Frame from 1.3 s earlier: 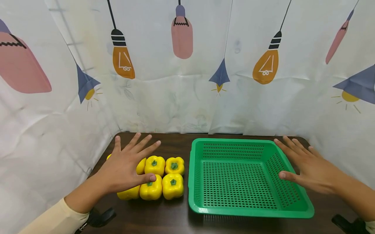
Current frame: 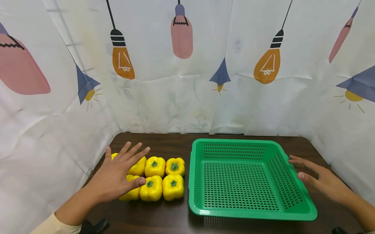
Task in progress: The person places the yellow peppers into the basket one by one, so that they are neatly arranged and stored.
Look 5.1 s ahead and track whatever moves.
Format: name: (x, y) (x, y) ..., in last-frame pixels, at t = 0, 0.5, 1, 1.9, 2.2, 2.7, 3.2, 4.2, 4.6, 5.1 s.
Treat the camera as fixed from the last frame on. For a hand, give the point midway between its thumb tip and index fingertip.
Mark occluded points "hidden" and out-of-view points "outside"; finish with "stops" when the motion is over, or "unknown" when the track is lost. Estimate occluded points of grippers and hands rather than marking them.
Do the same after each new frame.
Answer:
left hand: (141, 165) (139, 165) (138, 164) (122, 164) (116, 164) (109, 163) (107, 166) (114, 188) (117, 189) (118, 187)
right hand: (289, 168) (291, 174) (292, 176) (291, 177) (291, 177) (291, 179) stops

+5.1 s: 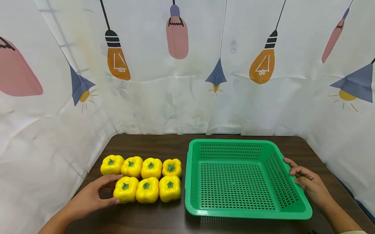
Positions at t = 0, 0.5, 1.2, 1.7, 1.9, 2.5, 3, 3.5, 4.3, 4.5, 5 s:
yellow bell pepper: (126, 190) (123, 187) (122, 170) (131, 164) (135, 163) (152, 158) (166, 156) (177, 154) (192, 150) (195, 150) (201, 149)
left hand: (113, 189) (109, 187) (107, 171) (117, 164) (121, 162) (139, 157) (153, 156) (166, 154) (181, 150) (184, 150) (191, 149)

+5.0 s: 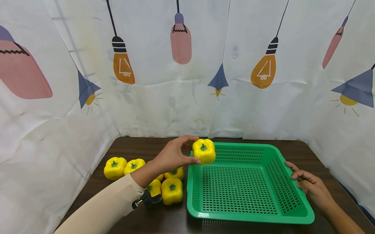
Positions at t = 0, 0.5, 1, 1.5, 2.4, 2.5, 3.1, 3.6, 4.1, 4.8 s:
yellow bell pepper: (204, 151) (212, 150) (218, 150) (224, 150) (233, 151) (234, 152) (241, 155) (244, 157) (247, 158) (252, 159)
left hand: (194, 151) (202, 150) (209, 150) (215, 151) (225, 151) (226, 152) (233, 155) (237, 157) (241, 159) (246, 160)

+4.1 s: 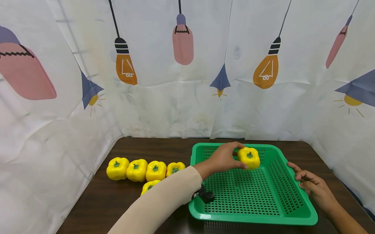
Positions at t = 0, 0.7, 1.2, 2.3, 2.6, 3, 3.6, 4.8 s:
yellow bell pepper: (249, 158) (254, 159) (258, 161) (261, 163) stops
left hand: (243, 159) (248, 160) (253, 161) (256, 163) (257, 164) (258, 165) (258, 164) (245, 148)

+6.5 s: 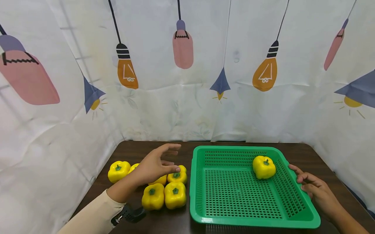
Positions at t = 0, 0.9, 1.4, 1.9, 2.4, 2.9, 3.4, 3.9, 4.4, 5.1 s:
yellow bell pepper: (153, 196) (153, 196) (153, 196) (153, 196) (153, 197) (152, 197) (149, 188) (156, 179) (165, 171) (182, 168)
left hand: (174, 159) (151, 176) (143, 187) (140, 193) (142, 199) (142, 198) (137, 189) (144, 180) (153, 172) (171, 167)

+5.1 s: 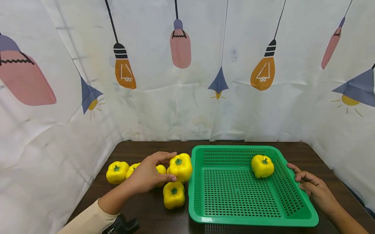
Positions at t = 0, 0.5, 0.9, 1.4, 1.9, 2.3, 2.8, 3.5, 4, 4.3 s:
yellow bell pepper: (180, 168) (191, 166) (199, 164) (210, 163) (221, 163) (227, 162) (235, 163) (246, 167) (252, 171) (255, 173)
left hand: (170, 167) (182, 165) (190, 164) (201, 164) (213, 163) (219, 162) (228, 163) (240, 168) (246, 171) (249, 174)

